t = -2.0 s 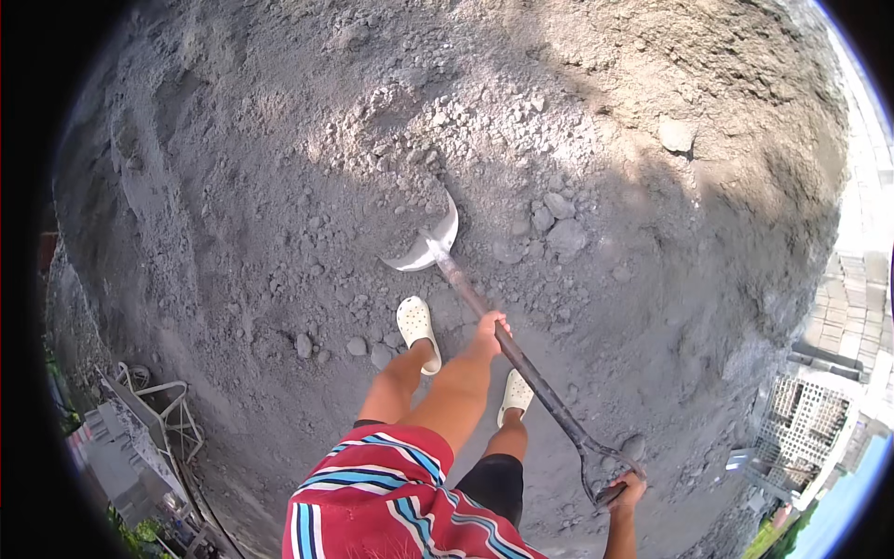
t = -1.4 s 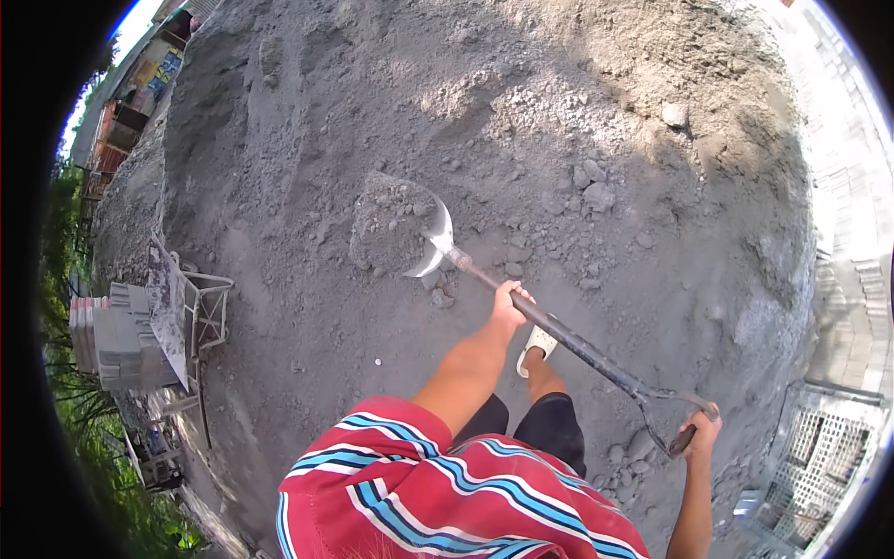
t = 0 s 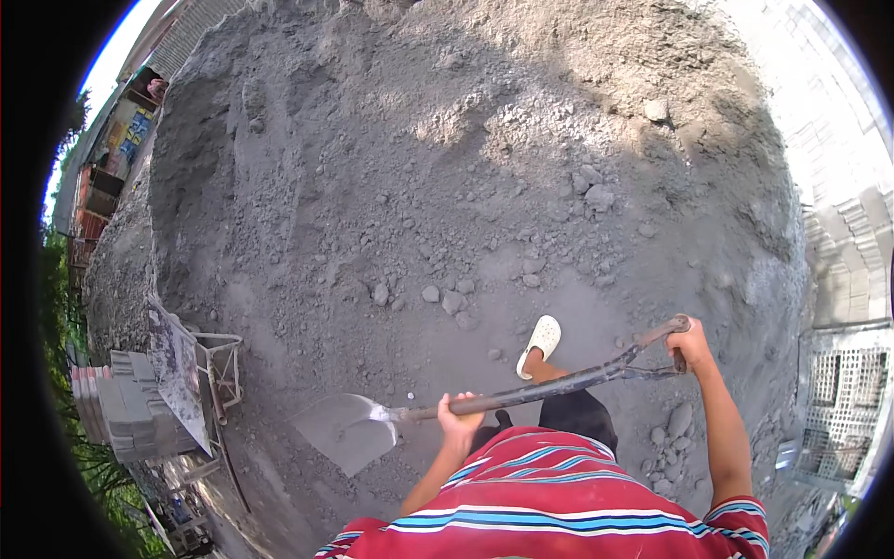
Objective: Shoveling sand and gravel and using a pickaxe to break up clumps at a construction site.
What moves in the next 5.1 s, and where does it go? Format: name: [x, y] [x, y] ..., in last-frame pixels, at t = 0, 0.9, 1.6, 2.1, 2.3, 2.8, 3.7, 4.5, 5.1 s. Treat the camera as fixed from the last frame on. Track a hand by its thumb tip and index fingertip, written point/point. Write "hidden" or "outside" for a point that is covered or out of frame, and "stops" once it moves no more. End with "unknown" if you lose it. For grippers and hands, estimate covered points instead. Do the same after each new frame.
metal shovel with D-handle: [489, 402] [597, 238] [532, 229] [566, 347] [539, 413] outside [587, 390] [677, 400] [644, 266]
left hand: [446, 397]/[457, 400] [625, 249]/[623, 255] [529, 217]/[528, 222] [573, 333]/[573, 336] [516, 396]/[516, 398] outside [483, 375]/[485, 383] [693, 411]/[688, 414] [636, 253]/[633, 254]
right hand: [670, 343]/[671, 338] [721, 435]/[720, 437] [639, 362]/[637, 365] [759, 386]/[759, 394] [726, 375]/[725, 369] outside [743, 361]/[742, 353] outside [716, 391]/[705, 396]

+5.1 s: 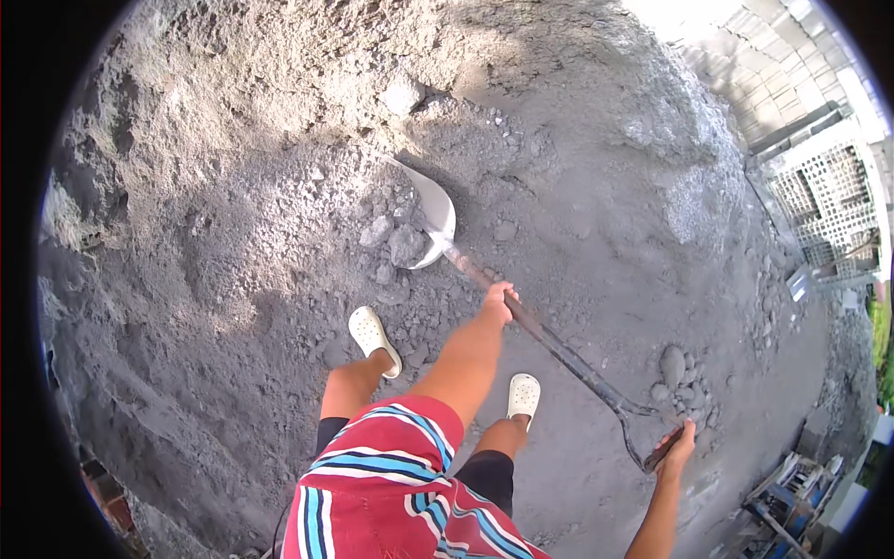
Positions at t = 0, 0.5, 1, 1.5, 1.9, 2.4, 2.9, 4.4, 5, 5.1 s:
metal shovel with D-handle: [524, 316] [542, 426] outside outside outside [455, 504] [531, 402] outside outside outside
left hand: [509, 284]/[506, 288] [493, 381]/[489, 385] outside outside outside [426, 472]/[428, 476] [547, 384]/[551, 388] [505, 546]/[508, 545] outside outside
right hand: [690, 420]/[677, 434] [728, 430]/[720, 444] [625, 540]/[632, 539] outside outside [700, 479]/[689, 498] [738, 527]/[707, 550] [689, 533]/[692, 530] outside outside

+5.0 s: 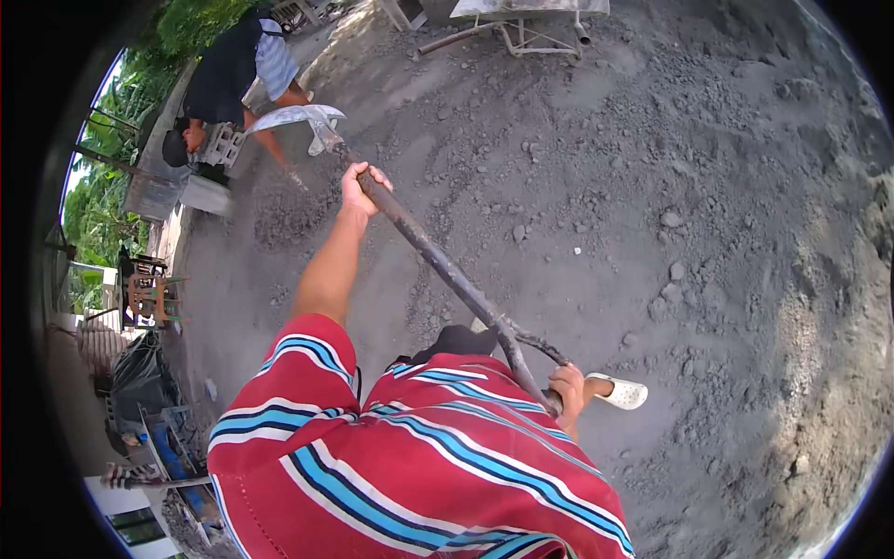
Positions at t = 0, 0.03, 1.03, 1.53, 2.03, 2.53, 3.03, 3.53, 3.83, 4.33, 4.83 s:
metal shovel with D-handle: [412, 233] [422, 231] [710, 441] [789, 340] [782, 337] [721, 448] [573, 363] [437, 247] [537, 303] [759, 383] [740, 464]
left hand: [370, 169]/[372, 177] [381, 165]/[384, 172] [701, 457]/[698, 453] [790, 334]/[789, 334] [775, 322]/[774, 320] [716, 406]/[715, 405] [543, 295]/[539, 299] [329, 160]/[337, 168] [449, 206]/[449, 214] [754, 319]/[750, 320] [733, 475]/[730, 474]
right hand: [540, 402]/[558, 387] [550, 403]/[566, 389] outside [747, 459]/[746, 444] [732, 457]/[732, 446] outside [674, 503]/[659, 508] [587, 409]/[608, 394] [673, 416]/[661, 418] [722, 538]/[709, 538] outside

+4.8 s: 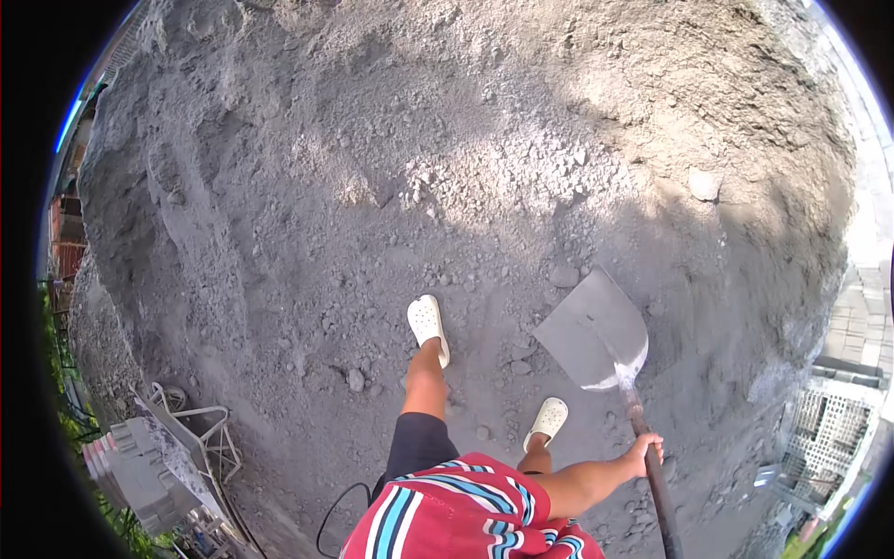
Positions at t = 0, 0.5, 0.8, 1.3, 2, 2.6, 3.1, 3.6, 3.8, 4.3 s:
metal shovel with D-handle: [643, 433] [455, 269] [470, 346] [604, 406] outside [521, 543] [648, 418] [655, 304] [631, 296] [626, 377]
left hand: [655, 433]/[650, 438] [440, 240]/[438, 244] [450, 305]/[450, 309] [593, 380]/[594, 385] outside [441, 476]/[447, 483] [658, 395]/[652, 402] [647, 284]/[644, 289] [614, 261]/[612, 266] [613, 343]/[610, 346]
right hand: outside [647, 373]/[632, 391] [634, 456]/[619, 469] [800, 457]/[790, 464] outside outside/[709, 558] outside [764, 464]/[747, 475] [747, 434]/[733, 447] [726, 492]/[712, 503]

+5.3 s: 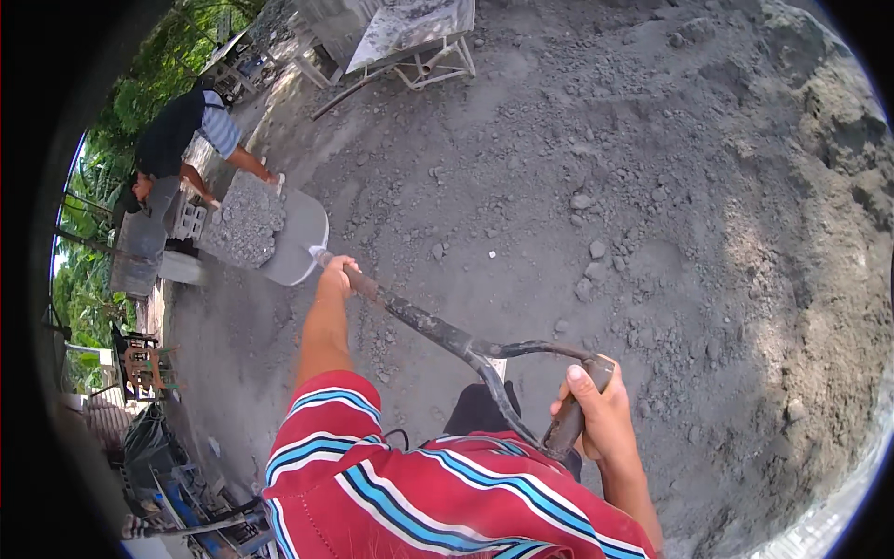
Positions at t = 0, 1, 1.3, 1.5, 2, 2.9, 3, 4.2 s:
metal shovel with D-handle: [398, 307] [715, 419] [684, 498] [705, 480] [758, 316] [635, 467] [619, 433] [517, 388]
left hand: [353, 260]/[349, 264] [721, 389]/[716, 388] [672, 513]/[667, 512] [700, 496]/[695, 496] [761, 302]/[759, 303] [641, 457]/[636, 458] [625, 419]/[620, 422] [522, 331]/[517, 335]
right hand: [577, 371]/[581, 371] outside outside outside [719, 442]/[713, 432] outside outside outside

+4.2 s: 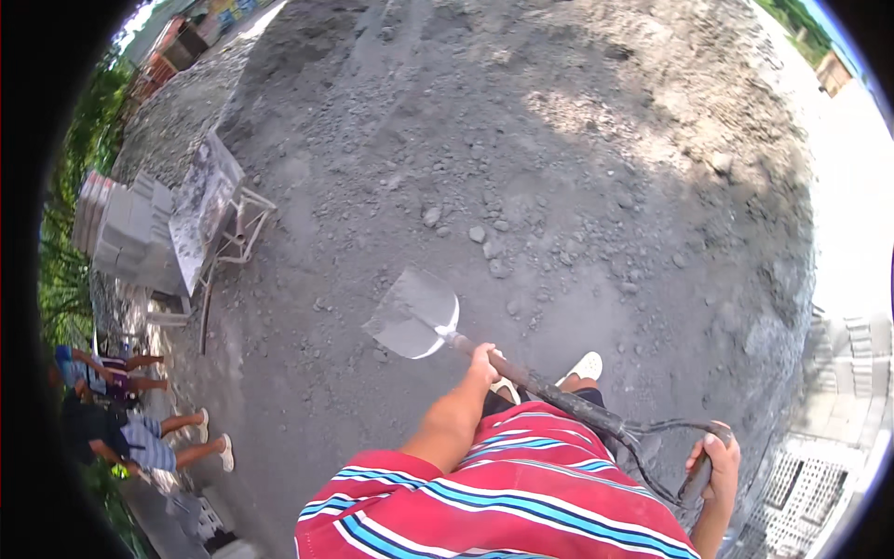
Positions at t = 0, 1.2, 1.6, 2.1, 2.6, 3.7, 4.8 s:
metal shovel with D-handle: [531, 383] [658, 300] [642, 314] [628, 334] [639, 305] [666, 403] [649, 447]
left hand: [493, 344]/[492, 350] [654, 266]/[651, 268] [651, 290]/[648, 290] [628, 326]/[624, 327] [613, 260]/[609, 261] [650, 380]/[649, 381] [650, 451]/[648, 451]
right hand: [712, 436]/[710, 428] [656, 451]/[658, 438] [640, 477]/[640, 475] [641, 509]/[643, 505] [681, 434]/[681, 437] [702, 513]/[700, 515] outside

